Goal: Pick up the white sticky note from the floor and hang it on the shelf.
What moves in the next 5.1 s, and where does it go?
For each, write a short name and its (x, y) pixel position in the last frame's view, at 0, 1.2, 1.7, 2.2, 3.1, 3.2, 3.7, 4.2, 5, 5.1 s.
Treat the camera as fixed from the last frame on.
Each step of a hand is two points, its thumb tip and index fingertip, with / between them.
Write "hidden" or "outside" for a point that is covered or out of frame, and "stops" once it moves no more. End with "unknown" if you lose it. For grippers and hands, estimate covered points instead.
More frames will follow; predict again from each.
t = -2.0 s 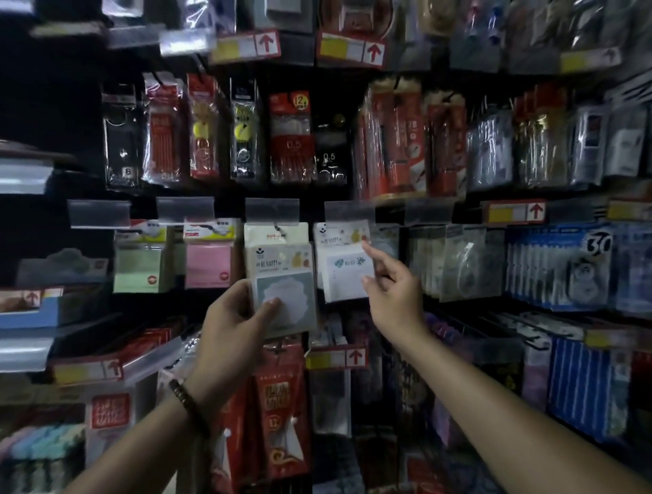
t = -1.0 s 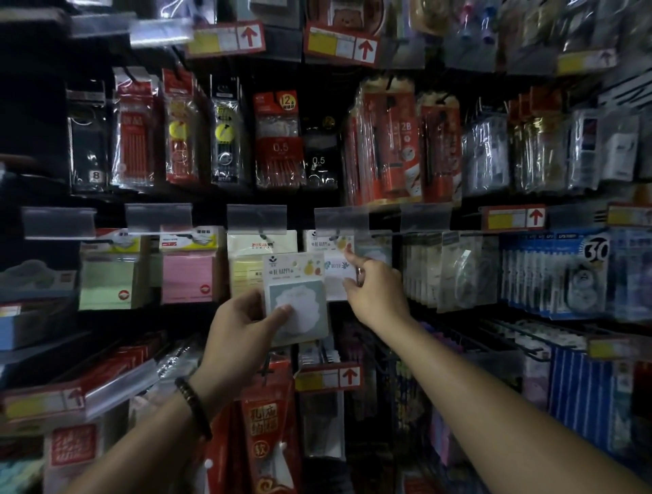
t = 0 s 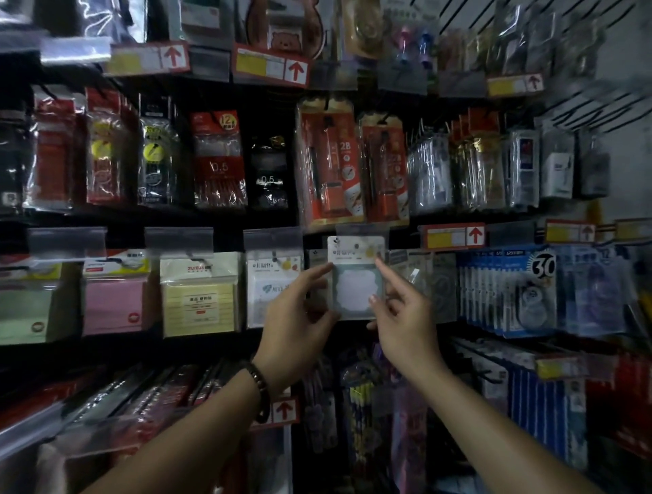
teal-bordered sticky note pack: (356, 278) (355, 295) (353, 327) (360, 336) (355, 282) (355, 281) (351, 283) (339, 280) hidden hidden
left hand: (336, 310)/(330, 262) (331, 287)/(320, 271) (328, 308)/(337, 316) (347, 323)/(357, 325) (344, 269)/(349, 277) (343, 267)/(350, 275) (343, 277)/(343, 287) (314, 340)/(313, 345) outside outside
right hand: (370, 296)/(377, 254) (379, 305)/(385, 261) (365, 323)/(370, 289) (367, 307)/(367, 311) (367, 267)/(365, 273) (368, 266)/(366, 271) (364, 264)/(365, 268) (357, 281)/(360, 288) outside outside

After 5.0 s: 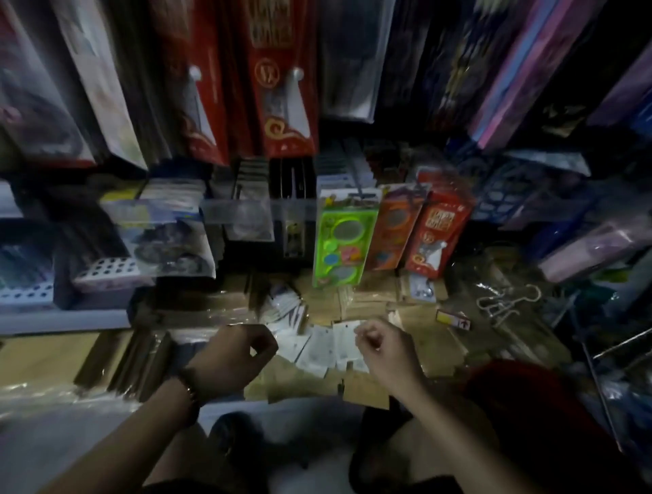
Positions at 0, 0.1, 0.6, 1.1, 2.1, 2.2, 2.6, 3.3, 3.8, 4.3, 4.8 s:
white leaf-print sticky note pack: hidden hidden hidden hidden hidden hidden (325, 332) (390, 94) outside outside outside
pink sticky note pack: (347, 343) (347, 343) (347, 343) (347, 340) (327, 318) (323, 327) (295, 338) (305, 88) outside outside outside
left hand: (274, 348)/(276, 356) (272, 361)/(274, 365) (301, 363)/(303, 363) (315, 362)/(317, 360) (332, 323)/(320, 327) (334, 324)/(332, 330) (317, 339)/(323, 330) (326, 101)/(336, 64) outside outside outside
right hand: (359, 339)/(355, 339) (353, 362)/(348, 358) (346, 344)/(381, 332) (351, 354)/(372, 332) (333, 329)/(331, 324) (325, 339)/(320, 328) (339, 339)/(320, 318) (420, 119)/(428, 38) outside outside outside

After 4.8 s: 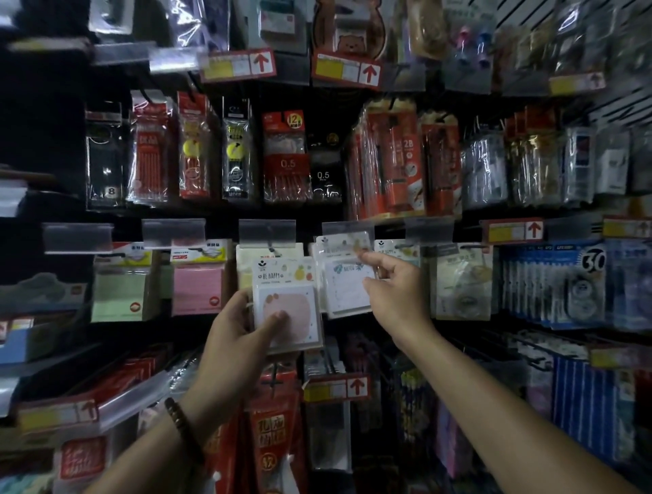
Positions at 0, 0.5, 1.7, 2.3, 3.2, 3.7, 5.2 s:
pink sticky note pack: (287, 305) (294, 310) (347, 279) (337, 277) hidden hidden hidden
left hand: (279, 312)/(276, 290) (288, 315)/(286, 295) (330, 287)/(324, 256) (331, 309)/(323, 281) outside outside outside
right hand: (370, 282)/(361, 251) (352, 292)/(350, 253) (370, 280)/(367, 254) (348, 288)/(352, 245) outside outside outside

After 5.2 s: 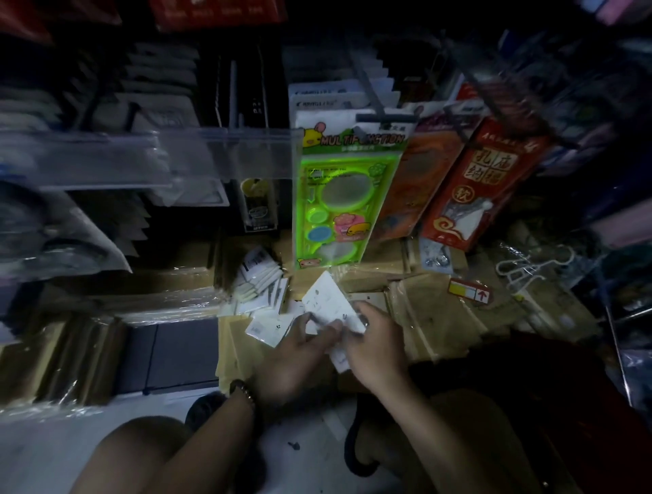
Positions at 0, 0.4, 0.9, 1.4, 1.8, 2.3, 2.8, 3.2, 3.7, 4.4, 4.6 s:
white pear-print sticky note pack: hidden (307, 346) (346, 343) hidden hidden hidden hidden hidden hidden hidden hidden
pink sticky note pack: (332, 311) (278, 326) (222, 335) hidden hidden hidden hidden hidden hidden hidden hidden
left hand: (340, 318)/(329, 317) (308, 340)/(317, 333) (281, 387)/(295, 339) unknown
right hand: (341, 324)/(341, 319) (321, 361)/(311, 323) (363, 359)/(362, 314) unknown

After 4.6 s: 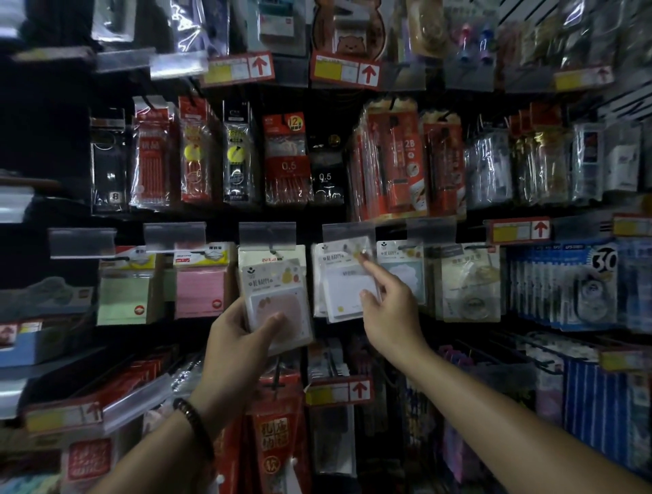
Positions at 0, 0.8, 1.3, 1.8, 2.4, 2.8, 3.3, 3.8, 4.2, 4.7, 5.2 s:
white pear-print sticky note pack: (348, 279) (338, 277) (339, 254) hidden hidden hidden hidden hidden hidden hidden hidden
pink sticky note pack: (277, 307) (293, 308) (335, 303) (343, 274) (337, 278) (335, 266) stops
left hand: (278, 315)/(277, 295) (294, 314)/(293, 295) (329, 312)/(316, 279) (322, 318)/(326, 279) (325, 337)/(330, 314) (314, 388)/(318, 372) outside outside outside outside outside
right hand: (362, 292)/(361, 254) (344, 289)/(352, 247) (360, 315)/(363, 274) (368, 283)/(371, 250) (358, 287)/(351, 249) (366, 279)/(363, 260) outside outside outside outside outside

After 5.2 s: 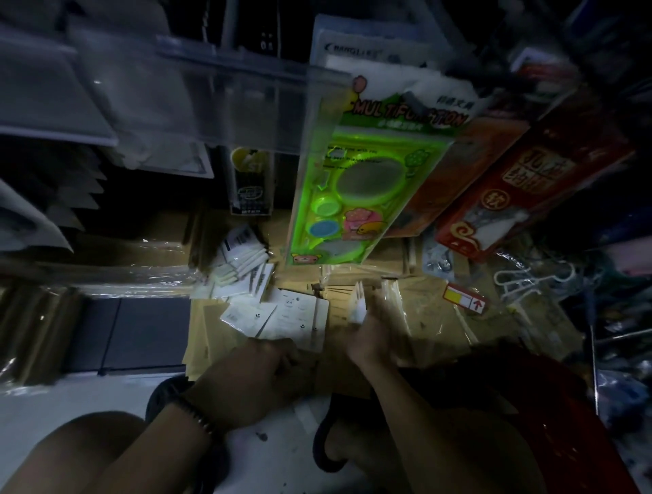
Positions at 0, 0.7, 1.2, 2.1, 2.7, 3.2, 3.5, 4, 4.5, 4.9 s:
teal-bordered sticky note pack: hidden (321, 385) (637, 374) hidden hidden hidden hidden hidden hidden hidden
pink sticky note pack: (358, 304) (297, 289) (178, 209) hidden hidden hidden hidden hidden hidden hidden
left hand: (304, 374)/(301, 366) (296, 395)/(307, 361) unknown
right hand: (350, 326)/(360, 316) (344, 396)/(330, 380) (612, 353)/(625, 259) unknown

